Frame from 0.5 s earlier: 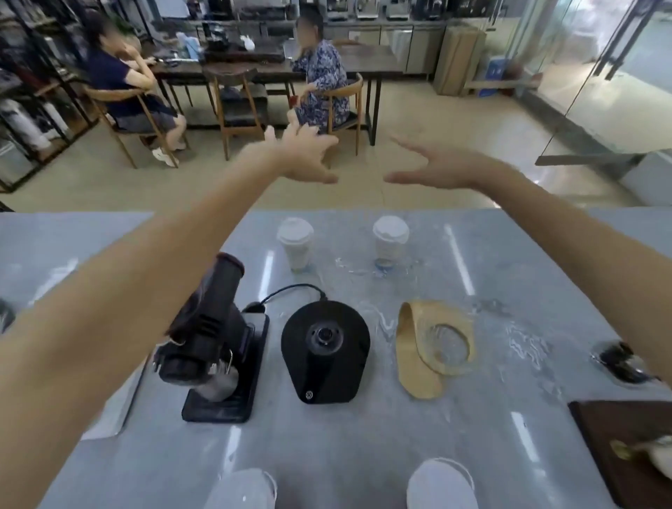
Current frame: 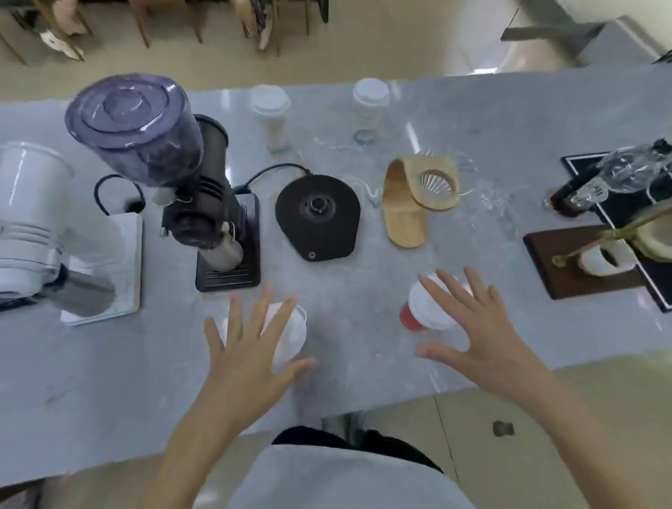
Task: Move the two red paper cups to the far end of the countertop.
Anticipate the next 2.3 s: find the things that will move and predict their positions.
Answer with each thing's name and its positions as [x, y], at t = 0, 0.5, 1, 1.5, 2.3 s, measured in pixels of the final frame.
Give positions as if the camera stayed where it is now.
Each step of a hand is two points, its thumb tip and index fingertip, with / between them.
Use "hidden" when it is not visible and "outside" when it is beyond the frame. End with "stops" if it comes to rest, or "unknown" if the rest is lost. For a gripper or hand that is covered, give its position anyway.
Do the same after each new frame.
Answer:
red paper cup with white lid: [275, 334] [287, 327] [309, 299] outside [431, 111]
red paper cup with white lid: [426, 305] [422, 299] [449, 260] outside [493, 110]
left hand: [312, 355]/[292, 294] [300, 358]/[301, 305] [328, 301]/[347, 249] outside [456, 110]/[443, 74]
right hand: [419, 350]/[423, 275] [418, 326]/[418, 271] [483, 258]/[439, 215] outside [499, 111]/[503, 71]

